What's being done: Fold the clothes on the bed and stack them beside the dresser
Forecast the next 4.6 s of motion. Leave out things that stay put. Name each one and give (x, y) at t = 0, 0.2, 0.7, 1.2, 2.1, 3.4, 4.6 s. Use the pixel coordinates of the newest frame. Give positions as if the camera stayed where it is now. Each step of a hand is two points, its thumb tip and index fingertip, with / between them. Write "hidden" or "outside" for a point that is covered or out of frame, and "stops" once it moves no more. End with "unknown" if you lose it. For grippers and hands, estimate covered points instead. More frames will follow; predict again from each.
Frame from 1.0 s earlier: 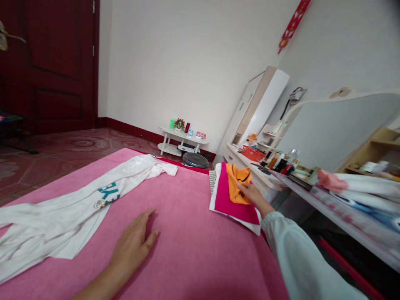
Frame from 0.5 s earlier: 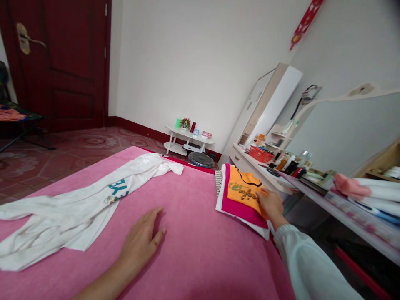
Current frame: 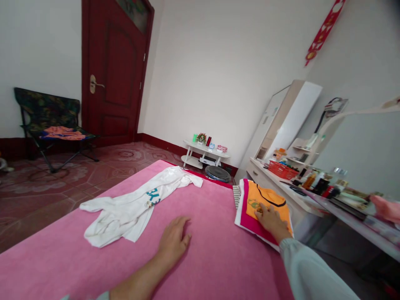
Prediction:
white T-shirt with teal lettering: (139, 203) (139, 203) (139, 203) (139, 203) (144, 198) (185, 233) (188, 223)
left hand: (187, 234)/(190, 220) (187, 234)/(190, 222) (184, 236)/(189, 229) (178, 230)/(183, 224) (114, 206)/(91, 198) (160, 221)/(154, 205) (160, 221)/(159, 211)
right hand: (258, 210)/(260, 203) (238, 223)/(239, 208) (201, 247)/(201, 233) (202, 247)/(200, 236) (203, 249)/(199, 240) (212, 241)/(213, 232) (225, 241)/(237, 227)

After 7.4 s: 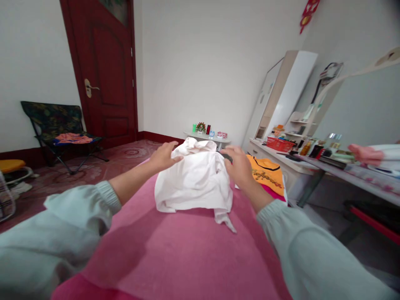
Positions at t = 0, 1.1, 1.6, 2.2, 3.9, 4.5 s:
white T-shirt with teal lettering: (195, 179) (194, 180) (198, 186) (197, 229) hidden (195, 212)
left hand: (184, 161)/(181, 149) (177, 193)/(177, 192) (162, 178)/(157, 182) (199, 197)/(200, 189) (197, 193)/(200, 189) (197, 192)/(200, 188)
right hand: (222, 164)/(214, 159) (222, 202)/(220, 194) (234, 197)/(230, 196) (243, 200)/(244, 196) unknown

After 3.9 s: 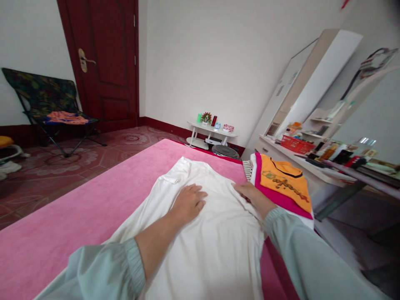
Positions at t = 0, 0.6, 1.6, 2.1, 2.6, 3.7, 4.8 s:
white T-shirt with teal lettering: hidden (200, 227) (195, 225) (200, 229) (194, 246) (195, 224) (187, 248)
left hand: (204, 202)/(207, 196) (204, 201)/(207, 195) (178, 164)/(174, 154) (186, 181)/(189, 175) (158, 216)/(172, 202) (161, 186)/(161, 167) (81, 237)/(94, 226)

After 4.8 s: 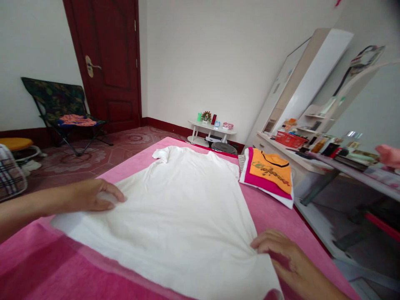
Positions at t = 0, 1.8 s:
left hand: (114, 203)/(120, 198) (211, 185)/(207, 175)

